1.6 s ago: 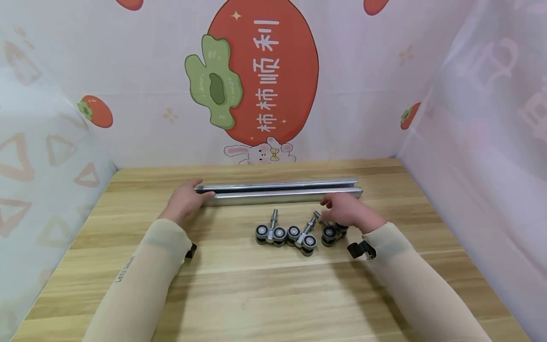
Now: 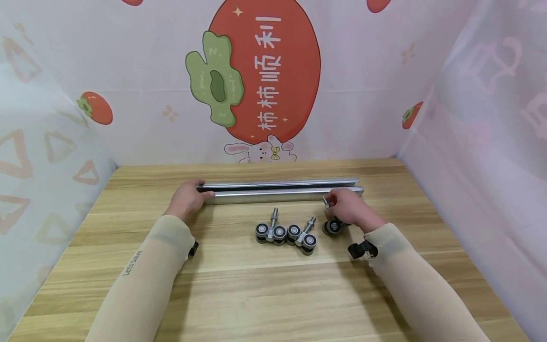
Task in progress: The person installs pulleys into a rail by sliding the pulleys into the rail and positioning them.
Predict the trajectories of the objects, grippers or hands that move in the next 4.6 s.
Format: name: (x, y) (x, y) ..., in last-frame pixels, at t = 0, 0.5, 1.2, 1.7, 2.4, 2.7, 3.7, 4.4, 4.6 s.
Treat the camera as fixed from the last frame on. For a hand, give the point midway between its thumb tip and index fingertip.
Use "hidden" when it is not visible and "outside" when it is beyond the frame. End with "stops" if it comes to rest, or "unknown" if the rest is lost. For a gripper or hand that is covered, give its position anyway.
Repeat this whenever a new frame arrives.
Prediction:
four-wheel metal pulley with bolt: (333, 222) (335, 218) (337, 216) (337, 215) (353, 211) (368, 209) (396, 201) (397, 195) (396, 193)
right hand: (322, 208) (331, 201) (338, 204) (338, 206) (357, 204) (371, 201) (402, 192) (406, 185) (405, 184)

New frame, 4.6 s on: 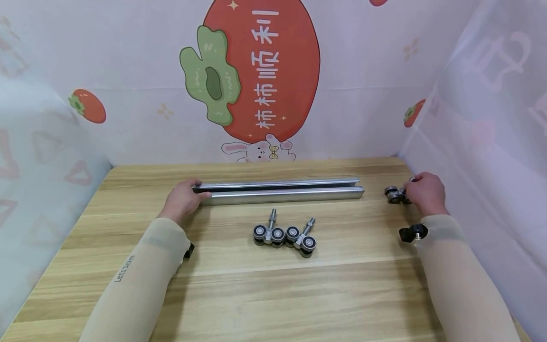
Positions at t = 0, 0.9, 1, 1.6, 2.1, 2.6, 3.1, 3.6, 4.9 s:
four-wheel metal pulley with bolt: (398, 194) (389, 190) (387, 190) (379, 189) (375, 189) (371, 188) (370, 188) (360, 185) (329, 184)
right hand: (407, 184) (396, 179) (394, 180) (387, 178) (382, 177) (372, 176) (371, 177) (361, 178) (328, 179)

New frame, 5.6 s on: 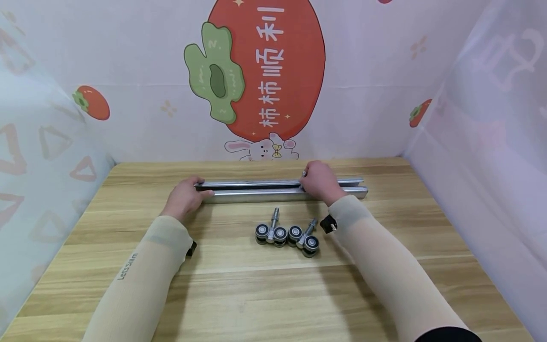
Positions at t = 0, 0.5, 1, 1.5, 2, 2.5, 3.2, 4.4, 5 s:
four-wheel metal pulley with bolt: (303, 184) (285, 185) hidden hidden hidden (217, 183) (207, 183) (198, 185) (200, 184)
right hand: (303, 181) (283, 182) (263, 183) (248, 184) (230, 182) (216, 184) (205, 184) (195, 184) (212, 172)

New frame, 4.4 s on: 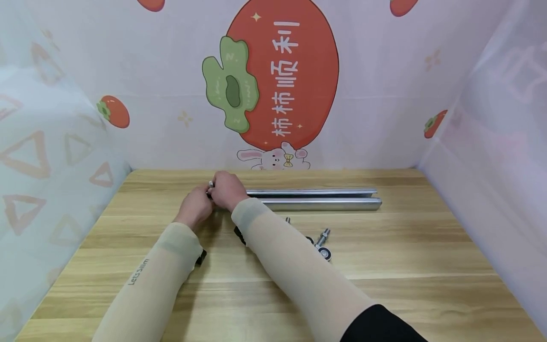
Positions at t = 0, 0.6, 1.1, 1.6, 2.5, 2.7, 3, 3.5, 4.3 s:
right hand: (208, 190) (225, 179) (268, 171) (306, 173) (330, 215) (329, 224) (327, 230) (322, 230) (318, 230)

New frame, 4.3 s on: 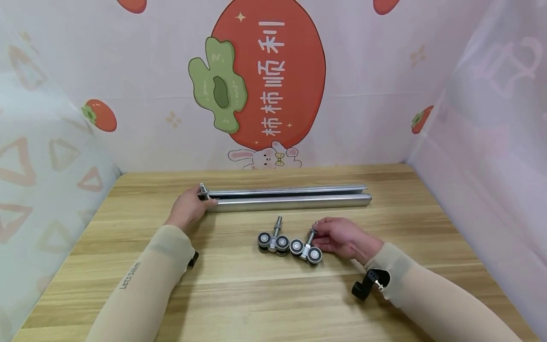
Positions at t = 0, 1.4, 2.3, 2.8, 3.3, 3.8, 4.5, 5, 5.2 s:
four-wheel metal pulley with bolt: (307, 249) (319, 231) (321, 232) (339, 228) (368, 223) (398, 217) (404, 201) (390, 198) (384, 196)
right hand: (309, 228) (316, 209) (319, 222) (338, 218) (370, 212) (402, 205) (408, 188) (393, 184) (387, 184)

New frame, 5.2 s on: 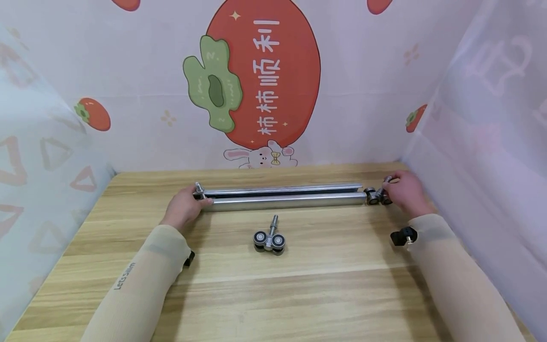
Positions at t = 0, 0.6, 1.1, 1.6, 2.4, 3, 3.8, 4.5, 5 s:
four-wheel metal pulley with bolt: (379, 195) (373, 194) (373, 193) (360, 188) (316, 187) (296, 188) (281, 188) stops
right hand: (382, 183) (375, 181) (374, 182) (359, 183) (312, 185) (291, 186) (276, 187) (279, 184) (281, 215)

